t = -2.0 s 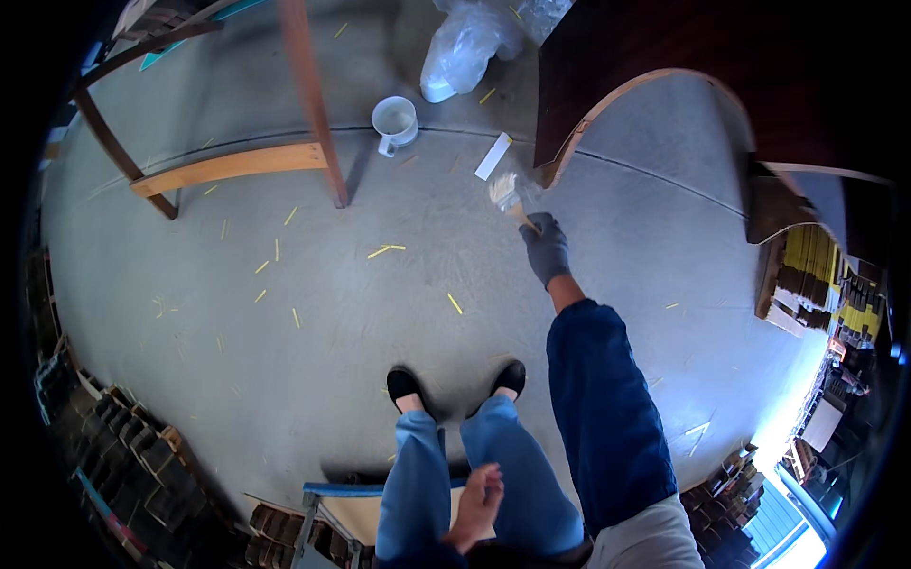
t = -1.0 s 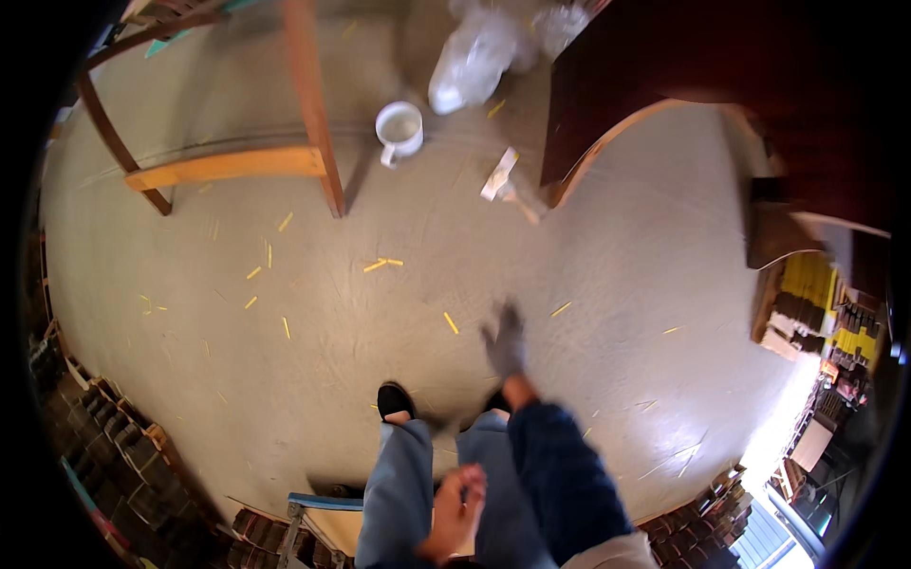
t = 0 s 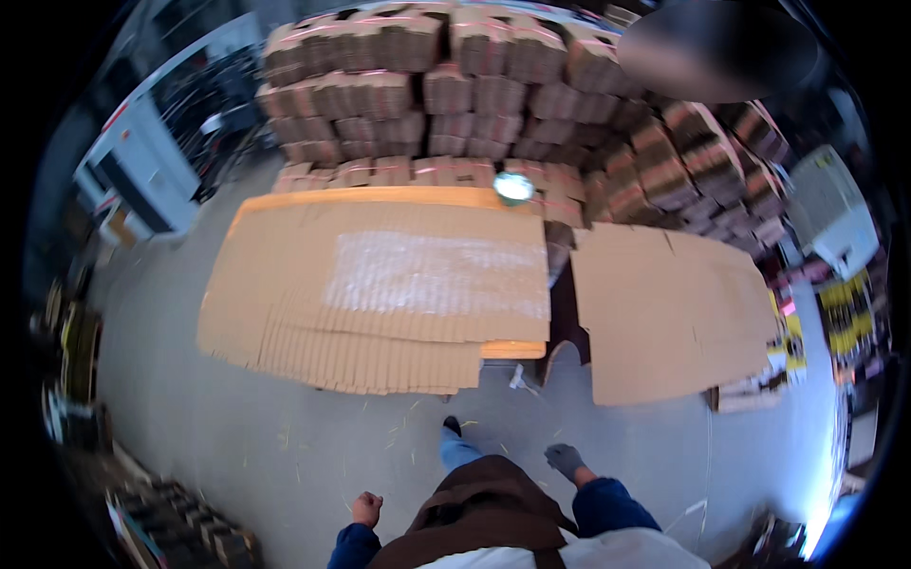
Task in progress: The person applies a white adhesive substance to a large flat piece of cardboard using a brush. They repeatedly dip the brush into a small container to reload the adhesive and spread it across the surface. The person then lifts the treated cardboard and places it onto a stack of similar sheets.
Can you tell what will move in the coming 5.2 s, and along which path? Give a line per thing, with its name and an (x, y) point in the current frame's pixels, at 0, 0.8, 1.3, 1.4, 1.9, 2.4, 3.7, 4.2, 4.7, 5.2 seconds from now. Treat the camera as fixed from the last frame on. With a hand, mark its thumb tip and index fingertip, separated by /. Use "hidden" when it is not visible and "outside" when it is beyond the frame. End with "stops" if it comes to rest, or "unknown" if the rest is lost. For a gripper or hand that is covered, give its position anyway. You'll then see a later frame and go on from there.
stack of glue-smeared cardboard sheets: (669, 313) (669, 313) (669, 313) (669, 313) (669, 313) (669, 313) (693, 314) stops
left hand: (382, 498)/(375, 502) (345, 432)/(339, 438) (386, 408)/(382, 408) (398, 404)/(394, 403) (584, 398)/(583, 392) (680, 373)/(679, 369) (685, 239)/(669, 233) (687, 241)/(676, 238) stops
right hand: (544, 453)/(545, 453) (522, 476)/(529, 474) (521, 499)/(519, 504) (528, 492)/(524, 497) (662, 439)/(649, 445) (716, 399)/(697, 408) (712, 398)/(695, 399) (726, 389)/(706, 390) stops

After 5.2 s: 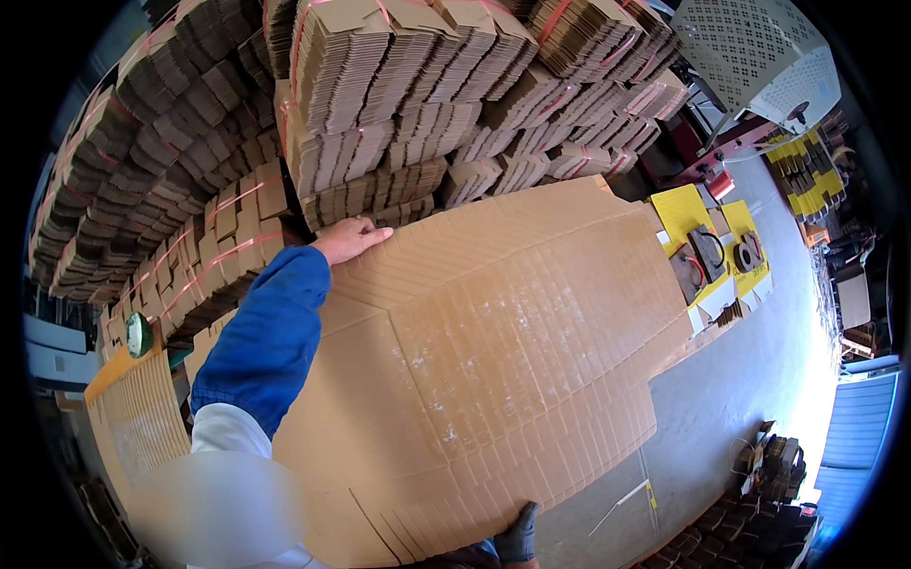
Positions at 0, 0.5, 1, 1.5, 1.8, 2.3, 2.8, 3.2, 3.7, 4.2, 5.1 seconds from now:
stack of glue-smeared cardboard sheets: (455, 367) (475, 368) (472, 370) (464, 373) (465, 373) (466, 370) (469, 370) stops
left hand: (390, 232)/(369, 244) (384, 227)/(373, 241) (394, 224)/(378, 240) (397, 225)/(383, 240) (398, 224)/(386, 239) (443, 202)/(422, 219) (466, 199)/(446, 211) (467, 198)/(449, 206) (473, 198)/(448, 204) (477, 192)/(453, 205) (484, 197)/(450, 206)
right hand: (528, 506)/(514, 492) (577, 484)/(557, 470) stops

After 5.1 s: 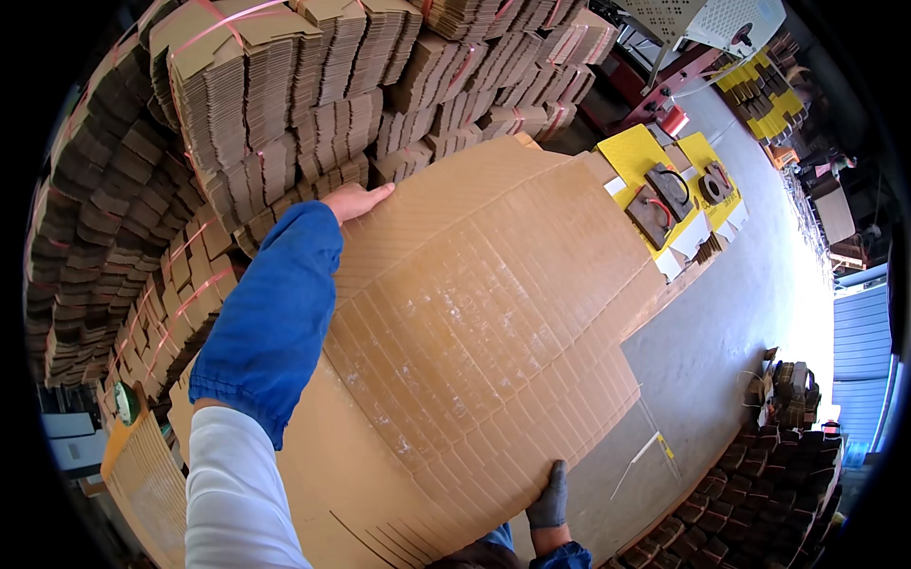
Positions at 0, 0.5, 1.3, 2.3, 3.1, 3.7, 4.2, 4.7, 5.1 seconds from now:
stack of glue-smeared cardboard sheets: (430, 363) (429, 363) (431, 365) (421, 374) (418, 387) (424, 384) (435, 391) (438, 395) (455, 383)
left hand: (395, 187)/(369, 205) (394, 191)/(375, 212) (388, 199)/(379, 215) (390, 203)/(362, 213) (388, 204)/(363, 206) (385, 204)/(358, 210) (366, 219)/(341, 230) (358, 207)/(333, 221) (356, 209)/(330, 225)
right hand: (562, 463)/(541, 454) (562, 464)/(542, 454) (535, 488)/(523, 474) (523, 493)/(516, 484) (507, 513)/(506, 494) (490, 513)/(505, 497) (506, 521)/(520, 500) (538, 500)/(545, 480) (582, 457)/(585, 432)

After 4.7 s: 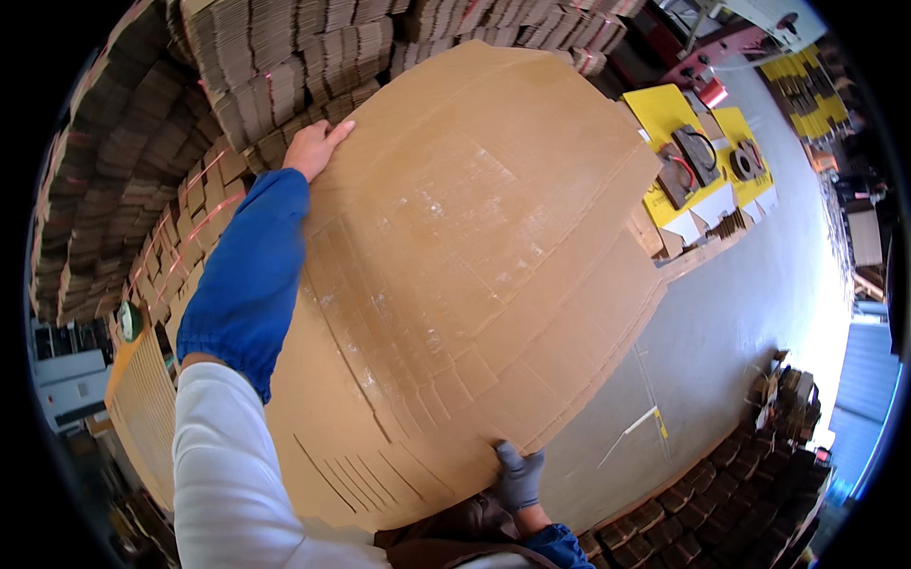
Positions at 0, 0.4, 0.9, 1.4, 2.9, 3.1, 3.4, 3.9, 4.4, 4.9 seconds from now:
stack of glue-smeared cardboard sheets: (406, 306) (422, 293) (457, 251) (474, 257) outside outside outside (291, 537) outside outside
left hand: (352, 122)/(332, 137) (352, 124)/(329, 142) (350, 130)/(330, 156) (351, 143)/(325, 172) (510, 541)/(510, 536) outside/(444, 567) (363, 518)/(369, 510) (303, 487)/(314, 479) (301, 497)/(306, 480) (296, 498)/(305, 483)
right hand: (502, 443)/(515, 424) (555, 403)/(565, 379) (604, 353)/(610, 329) (631, 328)/(632, 303) (639, 283)/(632, 280) (663, 325)/(658, 320) (639, 389)/(628, 380) (461, 467)/(468, 452) (433, 485)/(456, 468) (413, 496)/(430, 468)

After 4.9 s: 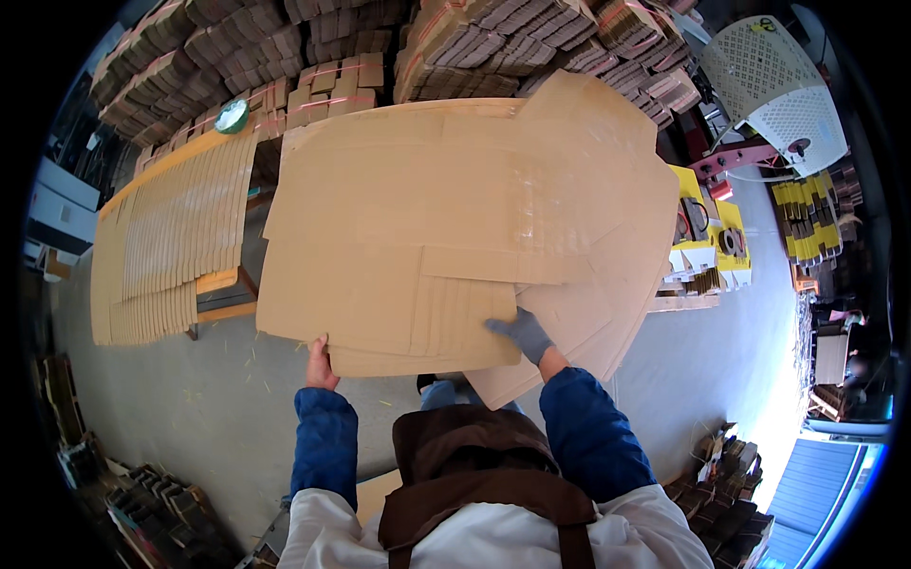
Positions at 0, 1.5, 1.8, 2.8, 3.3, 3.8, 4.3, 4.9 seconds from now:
stack of glue-smeared cardboard sheets: (410, 235) (389, 463) (361, 548) (396, 542) (391, 515) (351, 501) stops
plain die-cut cardboard sheets: (584, 306) (584, 306) (584, 306) (584, 306) (584, 306) (584, 306) (584, 306) (502, 286)
left hand: (321, 332)/(334, 325) (387, 469)/(373, 448) (408, 552)/(398, 536) (462, 535)/(456, 531) (464, 513)/(459, 507) (508, 500)/(508, 500) (455, 435)/(442, 425) (497, 406)/(486, 387)
right hand: (487, 322)/(497, 313) (565, 351)/(545, 315) (486, 444)/(461, 413) (373, 509)/(368, 503) (385, 479)/(377, 471) (492, 470)/(486, 461) (588, 365)/(586, 357) (619, 300)/(615, 300)

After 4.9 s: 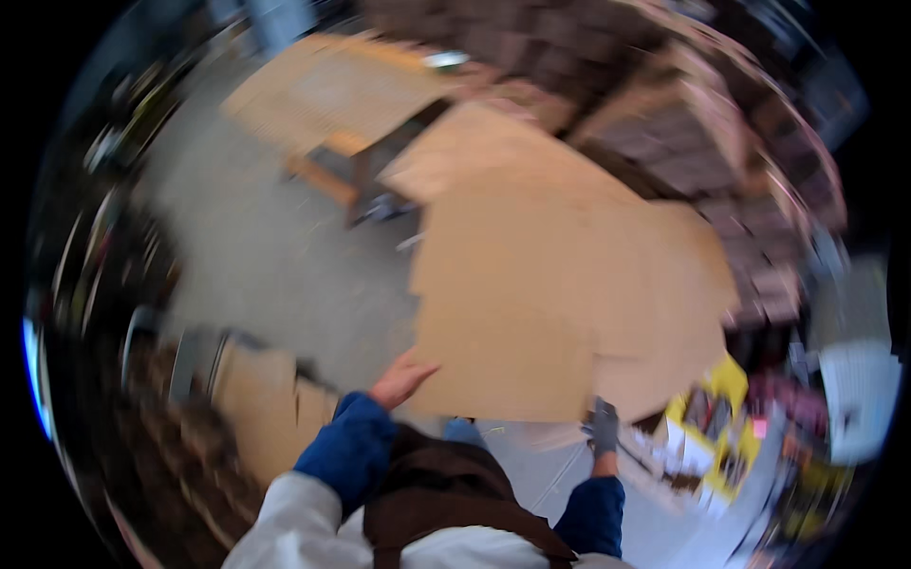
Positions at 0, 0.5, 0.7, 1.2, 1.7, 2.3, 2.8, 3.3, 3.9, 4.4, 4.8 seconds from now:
green bowl of white adhesive: (446, 61) (446, 61) (446, 61) (446, 61) (446, 61) (446, 61) (446, 61) (446, 61) (450, 65) (450, 60) (402, 65)
plain die-cut cardboard sheets: (520, 299) (364, 360) (312, 408) (283, 457) (273, 441) (273, 441) (273, 441) hidden hidden hidden hidden
left hand: (437, 364)/(444, 349) (333, 457)/(337, 441) (317, 497)/(320, 486) (312, 519)/(312, 515) (347, 520)/(349, 517) (295, 467)/(302, 469) (279, 321)/(286, 321) (344, 123)/(358, 130) (420, 59)/(429, 69) (422, 56)/(436, 63) (364, 62)/(385, 71)
right hand: (597, 400)/(595, 402) (455, 375)/(451, 369) (365, 396)/(366, 394) (290, 435)/(294, 430) (374, 437)/(383, 429) (390, 400)/(396, 398) (389, 258)/(389, 261) (440, 163)/(436, 167) (479, 55)/(472, 67) (478, 44)/(455, 55) (440, 42)/(427, 62)

